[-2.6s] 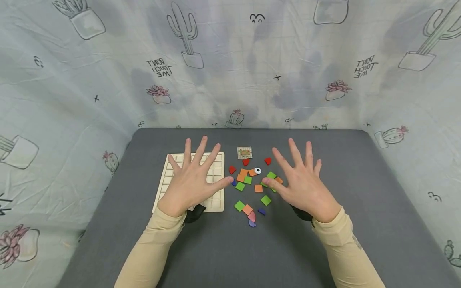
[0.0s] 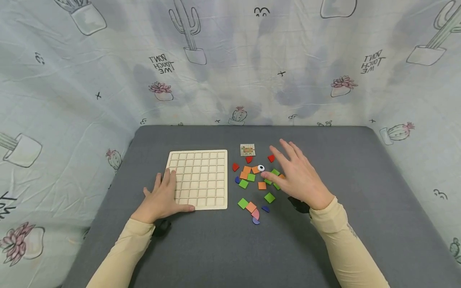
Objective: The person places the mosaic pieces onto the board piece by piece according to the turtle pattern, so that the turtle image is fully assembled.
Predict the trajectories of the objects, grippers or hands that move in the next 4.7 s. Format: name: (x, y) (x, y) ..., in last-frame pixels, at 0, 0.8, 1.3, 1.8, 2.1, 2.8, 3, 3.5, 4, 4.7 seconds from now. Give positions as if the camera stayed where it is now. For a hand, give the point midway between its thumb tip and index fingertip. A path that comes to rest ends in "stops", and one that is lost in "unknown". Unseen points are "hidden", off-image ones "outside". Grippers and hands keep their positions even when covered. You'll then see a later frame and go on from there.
wooden grid board: (196, 179) (198, 178) (203, 178) stops
white eye tile: (261, 168) (261, 168) (261, 168) (261, 168) (260, 167) (232, 159) (219, 159) (192, 157) (184, 159) (183, 159)
right hand: (266, 162) (262, 166) (258, 169) (257, 171) (255, 169) (228, 161) (214, 161) (187, 160) (178, 159) (178, 160)

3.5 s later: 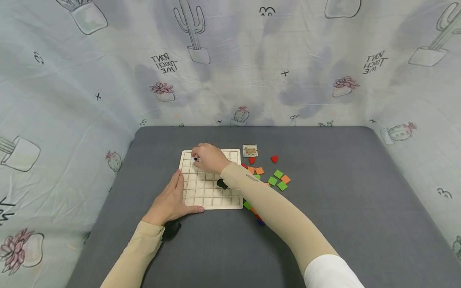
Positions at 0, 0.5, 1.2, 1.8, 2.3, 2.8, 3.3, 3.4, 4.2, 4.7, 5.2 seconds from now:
white eye tile: (195, 158) (186, 161) stops
right hand: (190, 161) (180, 160) (180, 161) (182, 160) (195, 155) (216, 153) (231, 148) (235, 147) (249, 153) (245, 160) (246, 164)

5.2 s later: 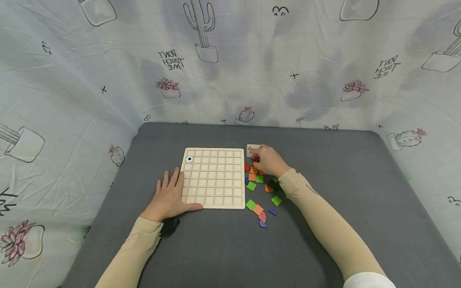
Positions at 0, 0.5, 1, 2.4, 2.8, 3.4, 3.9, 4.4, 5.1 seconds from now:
red quarter-circle tile: (256, 159) (257, 159) (250, 158) (198, 160) stops
right hand: (251, 164) (251, 165) (245, 163) (193, 164) (192, 165) (190, 163) (190, 162) (190, 161) (201, 159)

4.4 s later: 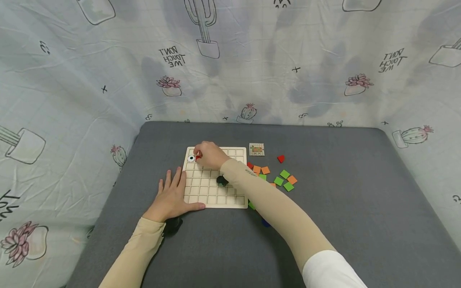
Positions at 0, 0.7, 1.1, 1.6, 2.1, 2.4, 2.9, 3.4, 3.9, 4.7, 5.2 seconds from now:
green square tile: hidden (285, 173) (285, 173) (285, 173) (285, 173) (285, 173) (285, 173) (286, 173) (286, 172) (276, 169) (254, 163)
right hand: (192, 158) (202, 156) (211, 162) (223, 170) (246, 170) (262, 168) (278, 170) (281, 174) (281, 174) (271, 169) (249, 165)

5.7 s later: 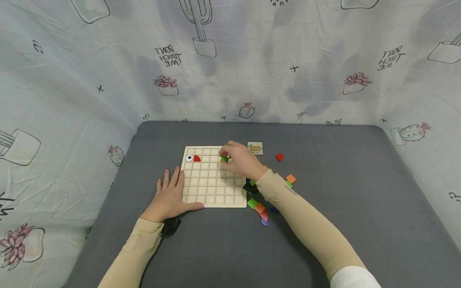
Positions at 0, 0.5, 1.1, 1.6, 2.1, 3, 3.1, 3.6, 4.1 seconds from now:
green square tile: (224, 159) (202, 160) (188, 164) stops
right hand: (219, 161) (196, 163) (181, 167) (180, 166) (181, 167) (186, 162) (187, 162) (202, 163) (217, 167)

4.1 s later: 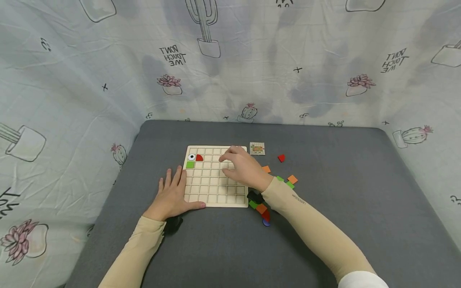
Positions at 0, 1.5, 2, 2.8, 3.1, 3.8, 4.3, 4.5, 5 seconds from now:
right hand: (220, 167) (258, 181) (259, 180) (257, 184) (257, 185) (259, 187) stops

